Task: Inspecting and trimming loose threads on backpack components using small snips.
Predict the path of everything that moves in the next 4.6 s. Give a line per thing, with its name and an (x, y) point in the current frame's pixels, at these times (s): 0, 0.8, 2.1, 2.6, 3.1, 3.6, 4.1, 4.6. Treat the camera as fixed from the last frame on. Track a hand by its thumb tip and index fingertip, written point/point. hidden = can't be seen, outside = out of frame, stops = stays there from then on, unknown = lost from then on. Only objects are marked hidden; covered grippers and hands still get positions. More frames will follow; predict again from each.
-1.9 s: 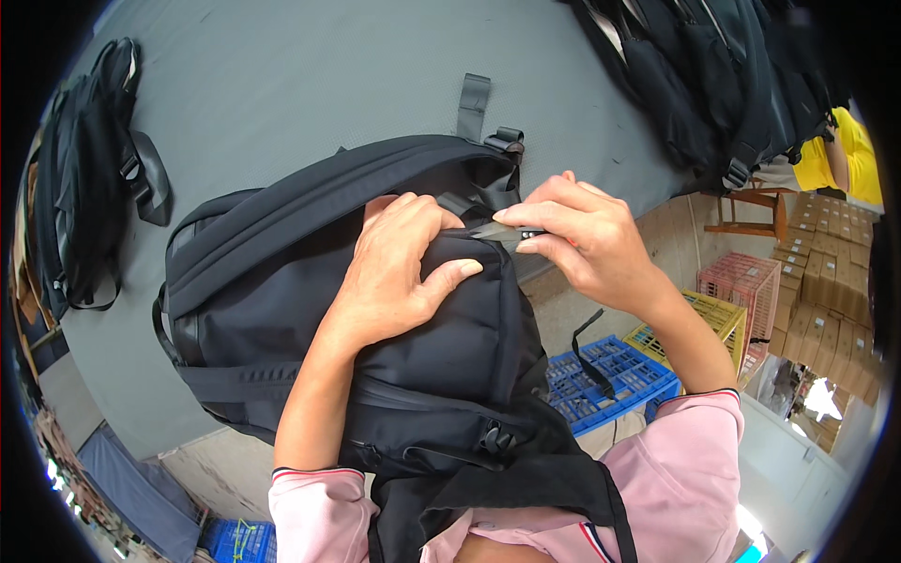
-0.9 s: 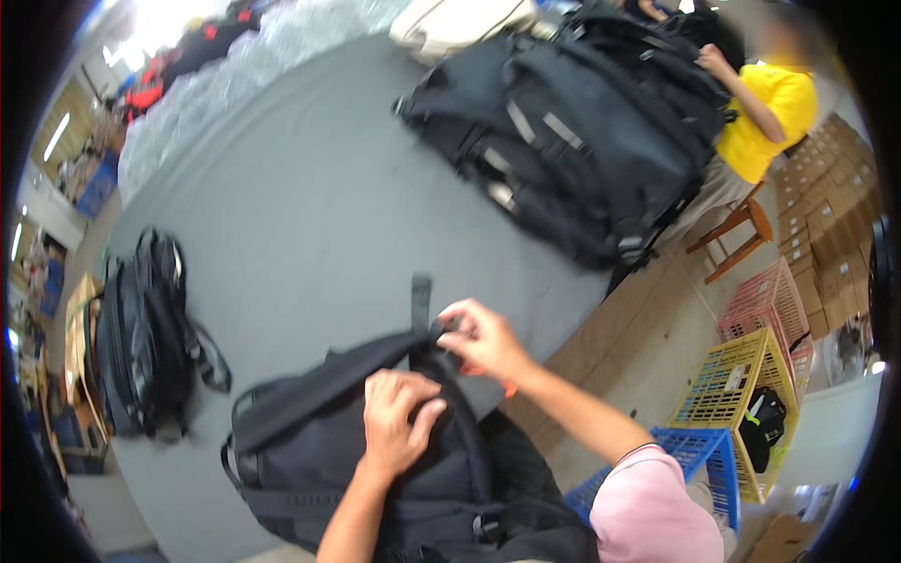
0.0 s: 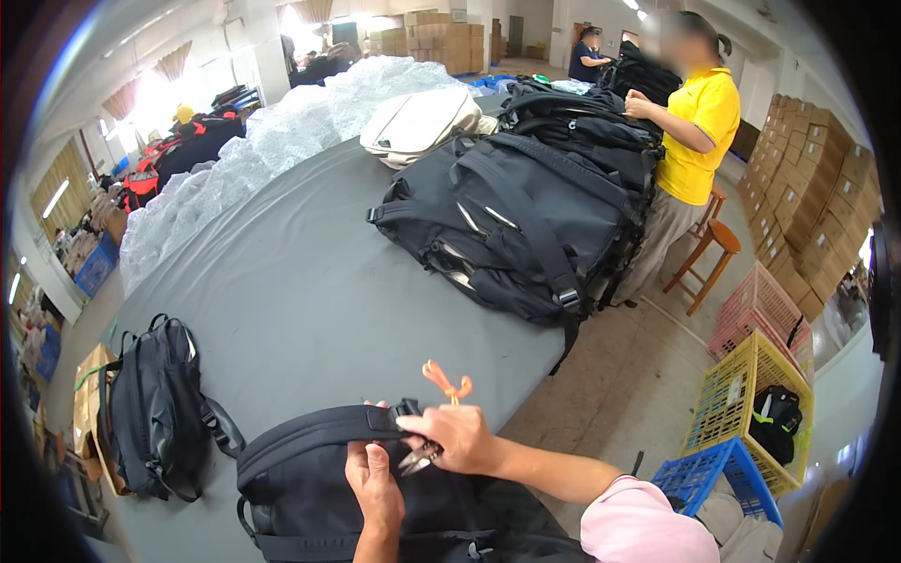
black backpack: (359, 493) (346, 512) (342, 520) (342, 520) (348, 519) (351, 513) (347, 519) (361, 510)
small thread snips with orange cord: (421, 456) (410, 455) (410, 479) (414, 479) (428, 454) (387, 461) (409, 428) (437, 410)
left hand: (373, 437)/(373, 409) (344, 458)/(334, 449) (411, 503)/(348, 465) (414, 506)/(356, 463) (404, 493)/(373, 473) (413, 490)/(420, 480) (445, 502)/(418, 489) (413, 478)/(401, 467)
right hand: (411, 434)/(405, 422) (398, 473)/(397, 471) (416, 486)/(404, 471) (421, 484)/(409, 470) (414, 466)/(403, 452) (391, 479)/(364, 470) (399, 458)/(409, 444) (424, 422)/(418, 423)

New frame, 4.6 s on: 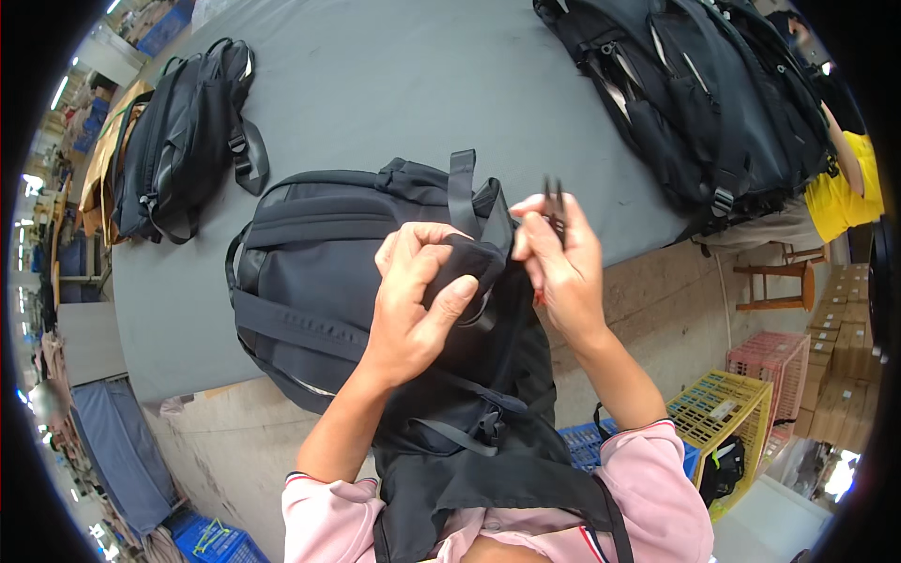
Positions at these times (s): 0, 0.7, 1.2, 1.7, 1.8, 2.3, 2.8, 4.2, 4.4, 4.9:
black backpack: (383, 303) (365, 300) (367, 299) (369, 296) (371, 298) (378, 301) (375, 301) (374, 293) stops
small thread snips with orange cord: (555, 211) (494, 262) (497, 267) (565, 246) (566, 218) (433, 183) (400, 195) (510, 235) stops
left hand: (478, 287)/(467, 262) (455, 286)/(454, 269) (454, 287)/(455, 268) (487, 366)/(449, 316) (489, 351)/(448, 321) (447, 251)/(437, 251) (404, 239)/(397, 238) (468, 249)/(464, 197) stops
right hand: (530, 216)/(518, 214) (495, 274)/(494, 249) (496, 275)/(497, 251) (527, 242)/(536, 229) (535, 215)/(539, 212) (425, 201)/(434, 175) (406, 221)/(400, 195) (522, 244)/(510, 217) stops

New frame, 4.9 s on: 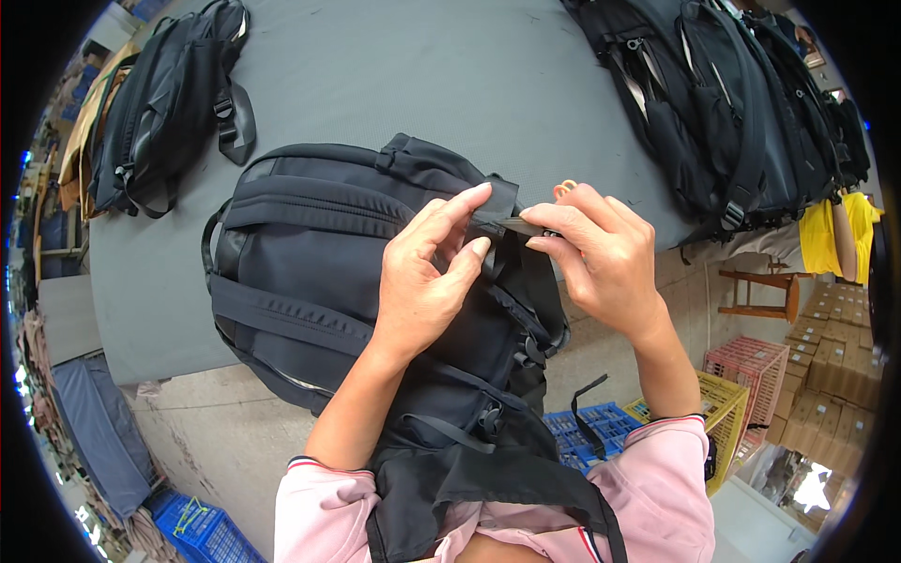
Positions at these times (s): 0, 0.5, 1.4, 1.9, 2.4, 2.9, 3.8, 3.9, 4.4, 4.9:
black backpack: (372, 284) (369, 282) (370, 282) (369, 281) (372, 281) (374, 283) (383, 286) (387, 286) (411, 295) (397, 286)
small thread snips with orange cord: (532, 227) (536, 243) (525, 235) (542, 243) (535, 246) (542, 250) (526, 264) (546, 253) (628, 307) (590, 232)
left hand: (485, 245)/(486, 189) (485, 241)/(480, 183) (488, 247)/(489, 188) (486, 245)/(486, 187) (485, 247)/(486, 187) (479, 240)/(476, 193) (464, 246)/(458, 263) (459, 246)/(452, 263) (489, 125)/(487, 53) (426, 126)/(408, 77)
right hand: (543, 245)/(537, 217) (530, 253)/(537, 225) (508, 234)/(516, 222) (533, 249)/(547, 225) (527, 252)/(538, 230) (533, 258)/(543, 233) (518, 272)/(522, 251) (538, 258)/(540, 242) (604, 291)/(598, 288) (560, 214)/(557, 187)

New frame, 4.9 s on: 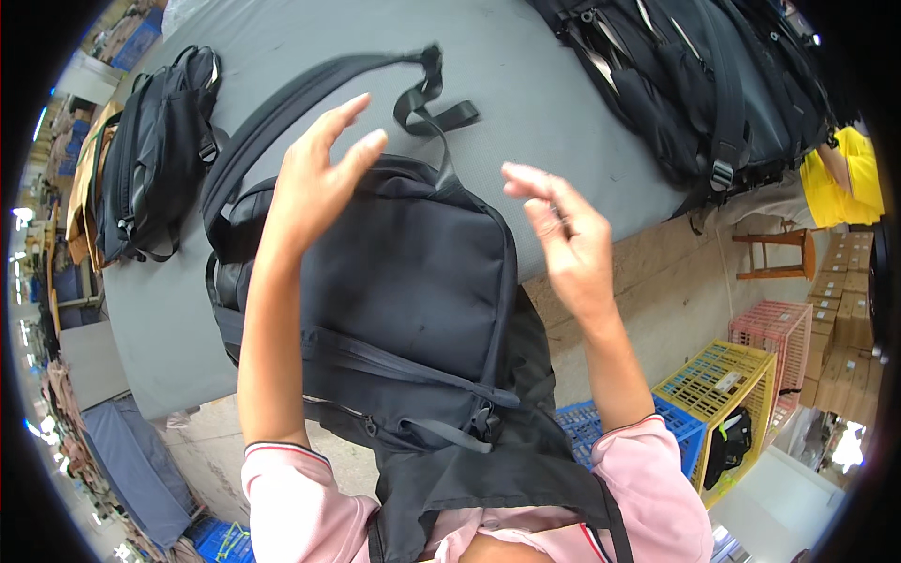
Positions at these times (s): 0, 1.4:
black backpack: (366, 296) (328, 319)
small thread snips with orange cord: (560, 215) (434, 125)
left hand: (382, 139)/(362, 96) (264, 366)/(229, 368)
right hand: (526, 203)/(519, 175) (417, 117)/(403, 94)

